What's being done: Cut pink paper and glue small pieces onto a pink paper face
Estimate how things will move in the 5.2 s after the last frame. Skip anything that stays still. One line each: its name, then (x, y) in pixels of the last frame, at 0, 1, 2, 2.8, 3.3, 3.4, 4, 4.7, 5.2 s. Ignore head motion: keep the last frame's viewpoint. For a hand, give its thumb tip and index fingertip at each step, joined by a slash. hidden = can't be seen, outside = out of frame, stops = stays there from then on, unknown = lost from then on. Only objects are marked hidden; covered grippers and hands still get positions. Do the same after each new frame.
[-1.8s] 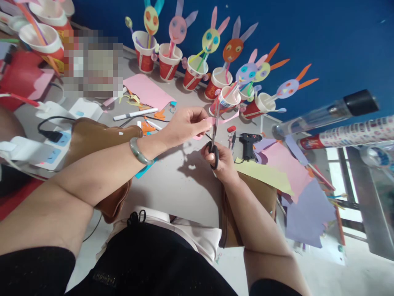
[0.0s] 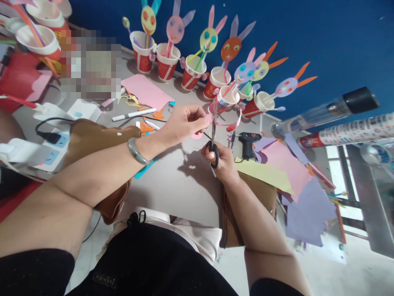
black-handled scissors: (214, 138) (231, 134) (221, 139) (211, 141) stops
small pink paper piece: (209, 119) (210, 144) (209, 130) (207, 125) stops
left hand: (212, 119)/(202, 125) (210, 147)/(202, 148) (211, 127)/(206, 130) (206, 124)/(203, 125) (206, 124)/(203, 125) (206, 125)/(203, 125) (209, 123)/(203, 124) stops
right hand: (206, 153)/(208, 157) (212, 141)/(213, 146) (208, 151)/(207, 151) (204, 156)/(206, 159) stops

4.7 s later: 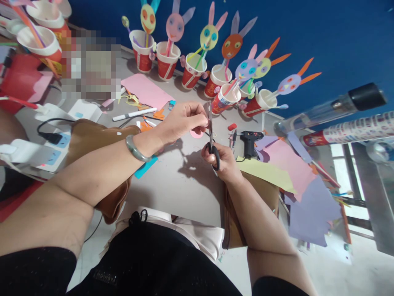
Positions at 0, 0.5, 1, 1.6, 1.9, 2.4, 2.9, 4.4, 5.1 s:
black-handled scissors: (211, 140) (211, 140) (242, 135) (212, 139) (208, 137) (224, 147) (222, 148) (218, 149) (218, 149)
left hand: (209, 120)/(203, 121) (208, 119)/(202, 120) (207, 121)/(204, 124) (173, 162)/(173, 161) (168, 160)/(170, 158) (167, 157)/(168, 158) (184, 149)/(184, 150) (195, 171)/(192, 150) (196, 178)/(194, 150)
right hand: (205, 157)/(208, 159) (205, 156)/(208, 160) (250, 137)/(222, 146) (200, 134)/(212, 148) (209, 142)/(214, 148) (228, 151)/(233, 154) (224, 154)/(231, 159) (281, 131)/(279, 126) (249, 126)/(247, 124)

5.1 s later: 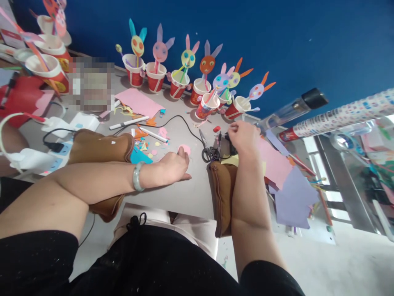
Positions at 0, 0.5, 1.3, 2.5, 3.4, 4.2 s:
yellow paper sheet: (233, 161) (233, 161) (233, 161) (308, 156) (238, 157) (239, 152)
left hand: (188, 176)/(185, 151) (186, 175)/(184, 152) (185, 173)/(182, 154) (185, 172)/(182, 155) (187, 173)/(183, 157) (182, 159)/(180, 157)
right hand: (230, 127)/(229, 126) (281, 124)/(280, 124) (209, 142)/(212, 146) (320, 166)/(323, 146) (235, 165)/(233, 159) (239, 162)/(239, 155)

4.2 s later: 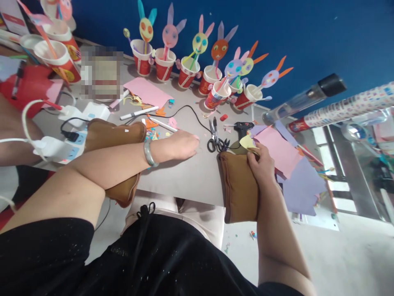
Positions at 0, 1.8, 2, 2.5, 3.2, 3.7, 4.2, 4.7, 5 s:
yellow paper sheet: (249, 143) (256, 145) (256, 145) (256, 145) (256, 145) (256, 145) (256, 145) (256, 145) (249, 138)
pink paper sheet: (148, 92) (148, 92) (148, 92) (148, 92) (148, 92) (148, 92) (156, 98) (160, 90) (178, 74)
left hand: (193, 150)/(190, 147) (209, 103)/(191, 125) (204, 106)/(188, 120) (167, 122)/(158, 124) (141, 127)/(121, 125) (151, 104)/(147, 99) (145, 93)/(146, 95) (155, 94)/(153, 94) (169, 82)/(168, 73)
right hand: (248, 153)/(248, 146) (201, 142)/(206, 143) (211, 164)/(212, 163) (236, 174)/(236, 159) (250, 174)/(251, 169) (222, 167)/(221, 164) (221, 166)/(221, 164) (238, 157)/(241, 153) (251, 147)/(250, 146)

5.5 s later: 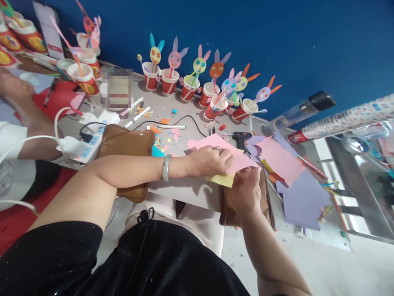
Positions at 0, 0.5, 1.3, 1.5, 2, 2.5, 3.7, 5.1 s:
pink paper sheet: (225, 152) (248, 152) (279, 151) stops
yellow glue stick with white cap: hidden hidden (268, 166) (268, 166) (267, 161) (264, 157) (210, 137) (215, 130)
left hand: (228, 160)/(224, 157) (212, 167)/(223, 166) (197, 167)/(202, 149) (197, 169)/(201, 153) (200, 173)/(202, 155) (202, 176)/(202, 163) (200, 185)/(204, 164) (197, 162)/(198, 158)

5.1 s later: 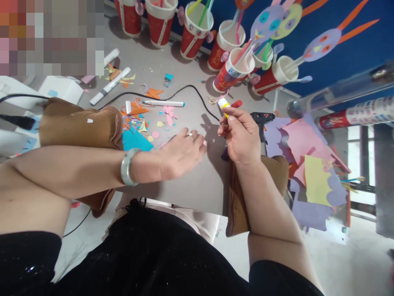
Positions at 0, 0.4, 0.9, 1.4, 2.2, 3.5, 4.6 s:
round pink paper face: (204, 143) (204, 143) (204, 143) (205, 138) (227, 114) (229, 122) (229, 114)
yellow glue stick with white cap: (227, 110) (228, 113) (221, 117) (222, 116) (241, 107) (250, 104) (248, 105)
left hand: (196, 155)/(198, 148) (192, 135)/(192, 131) (191, 130)/(192, 134) (200, 132)/(202, 125) (215, 121)/(209, 121) (218, 127)/(207, 135) (208, 116)/(210, 123)
right hand: (228, 111)/(221, 109) (221, 113)/(218, 111) (205, 129)/(209, 115) (204, 133)/(210, 115) (228, 117)/(235, 103) (222, 121)/(241, 103) (225, 117)/(239, 99)

